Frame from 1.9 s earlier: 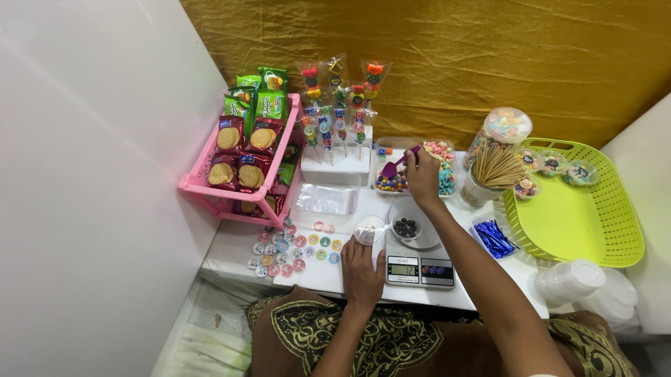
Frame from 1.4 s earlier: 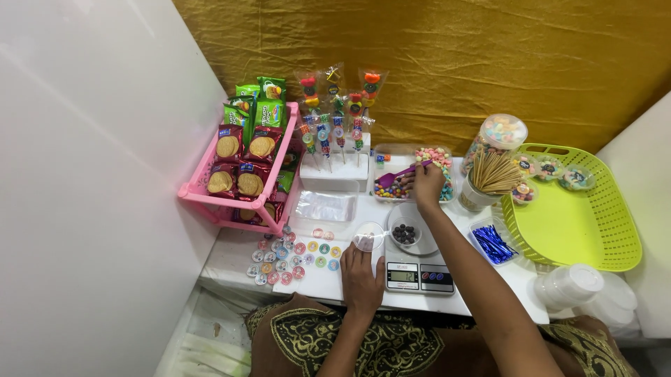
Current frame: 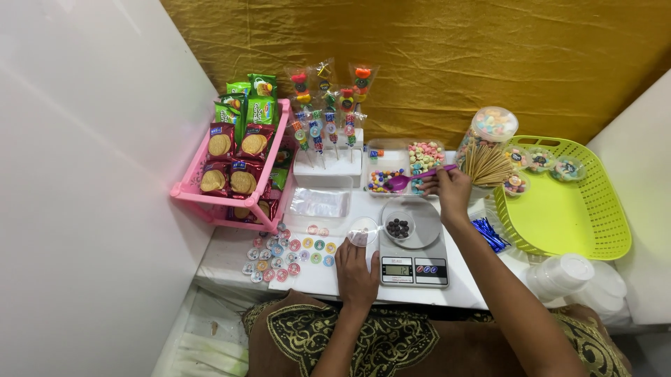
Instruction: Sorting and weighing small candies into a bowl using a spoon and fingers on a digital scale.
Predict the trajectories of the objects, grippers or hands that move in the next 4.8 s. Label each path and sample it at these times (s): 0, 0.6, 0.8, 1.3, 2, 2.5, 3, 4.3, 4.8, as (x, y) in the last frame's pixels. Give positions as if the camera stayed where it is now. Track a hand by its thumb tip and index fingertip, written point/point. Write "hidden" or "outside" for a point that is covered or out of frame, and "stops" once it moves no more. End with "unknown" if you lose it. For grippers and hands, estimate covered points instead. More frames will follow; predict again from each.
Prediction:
purple plastic spoon: (415, 177) (423, 211) (419, 216) (419, 219) (422, 214) (427, 192) (404, 169) stops
right hand: (440, 168)/(432, 172) (437, 203)/(431, 206) (434, 206)/(426, 209) (438, 206)/(428, 210) (433, 198)/(426, 205) (447, 176)/(438, 181) (408, 165)/(405, 164) (400, 173)/(397, 170) (404, 168)/(400, 165)

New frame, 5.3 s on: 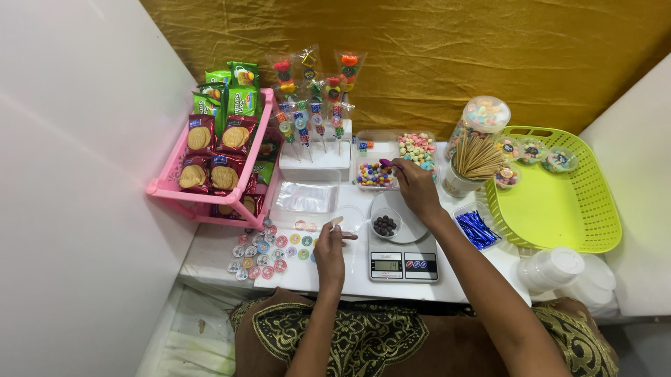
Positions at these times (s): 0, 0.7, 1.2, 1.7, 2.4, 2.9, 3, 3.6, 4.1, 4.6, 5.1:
purple plastic spoon: (389, 163) (396, 164) (395, 163) (393, 162) (380, 159) (386, 166) (389, 166) (418, 196) (412, 210) (412, 175) (388, 161)
left hand: (336, 225)/(343, 221) (343, 215)/(342, 213) (349, 227)/(339, 205) (358, 225)/(346, 207) (353, 220)/(356, 214) (352, 219)/(353, 211) (352, 220)/(352, 210) (352, 222)/(352, 211) (351, 223)/(351, 212) stops
right hand: (395, 167)/(389, 165) (412, 160)/(405, 161) (406, 158)/(401, 159) (406, 156)/(401, 159) (388, 153)/(383, 156) (401, 158)/(398, 161) (410, 157)/(406, 161) (438, 192)/(430, 191) (429, 203)/(421, 207) (431, 168)/(421, 168) (391, 150)/(388, 152)

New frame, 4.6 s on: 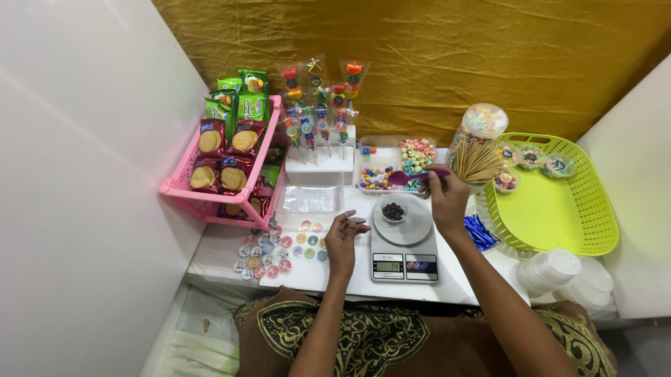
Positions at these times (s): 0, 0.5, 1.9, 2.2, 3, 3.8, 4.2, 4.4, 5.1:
purple plastic spoon: (413, 177) (390, 164) (392, 173) (392, 176) (397, 176) (390, 167) stops
right hand: (431, 170)/(422, 170) (393, 153)/(391, 156) (402, 164)/(396, 167) (406, 165)/(398, 168) (407, 168)/(404, 173) (398, 156)/(394, 162) (404, 157)/(400, 165) (399, 163)/(398, 173) (400, 161)/(397, 169)

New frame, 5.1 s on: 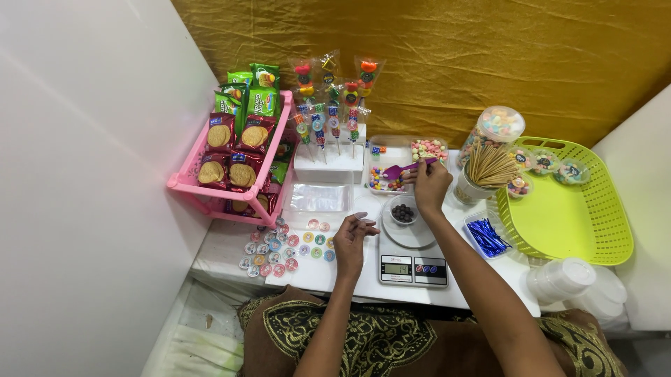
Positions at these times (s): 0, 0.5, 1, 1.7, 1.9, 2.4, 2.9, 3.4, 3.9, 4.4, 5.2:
purple plastic spoon: (405, 169) (400, 167) (405, 170) (405, 171) (406, 172) (402, 171) (411, 168) (406, 170) (401, 167) (385, 162) (378, 152)
right hand: (413, 160)/(410, 168) (407, 158)/(406, 163) (426, 159)/(419, 163) (426, 157)/(421, 162) (426, 157)/(420, 162) (422, 159)/(416, 165) (420, 159)/(416, 165) (414, 162)/(412, 170) (407, 158)/(405, 167) (383, 149)/(385, 158) (376, 134)/(376, 143)

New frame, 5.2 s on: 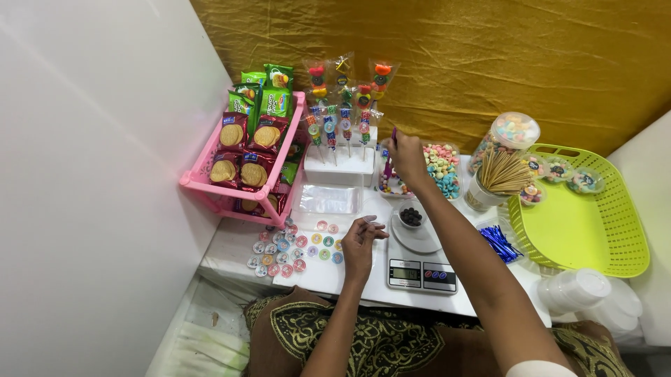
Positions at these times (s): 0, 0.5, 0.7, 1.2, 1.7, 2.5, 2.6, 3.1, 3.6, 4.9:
purple plastic spoon: (391, 157) (388, 157) (396, 160) (400, 163) (401, 167) (403, 165) (403, 166) (402, 172) (404, 170) (437, 207)
right hand: (390, 140)/(389, 148) (387, 141)/(388, 150) (401, 143)/(397, 154) (404, 149)/(398, 157) (421, 153)/(412, 159) (421, 148)/(412, 155) (418, 147)/(410, 155) (416, 152)/(410, 162) (422, 155)/(414, 163) (458, 202)/(447, 203)

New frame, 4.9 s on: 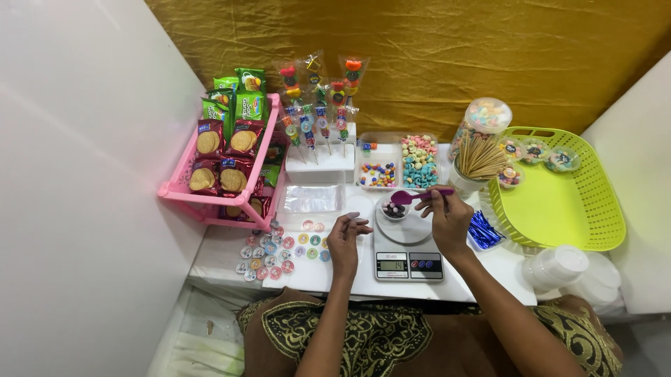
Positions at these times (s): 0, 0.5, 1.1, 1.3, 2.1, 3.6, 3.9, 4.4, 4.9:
purple plastic spoon: (416, 196) (409, 198) (405, 168) (399, 168) (387, 163) (403, 160) (387, 166) (385, 157) (387, 164)
right hand: (435, 189)/(426, 191) (427, 190)/(417, 194) (414, 160)/(409, 163) (408, 161)/(405, 166) (395, 155)/(392, 159) (414, 153)/(408, 153) (387, 158)/(389, 161) (382, 142)/(382, 151) (381, 147)/(385, 155)

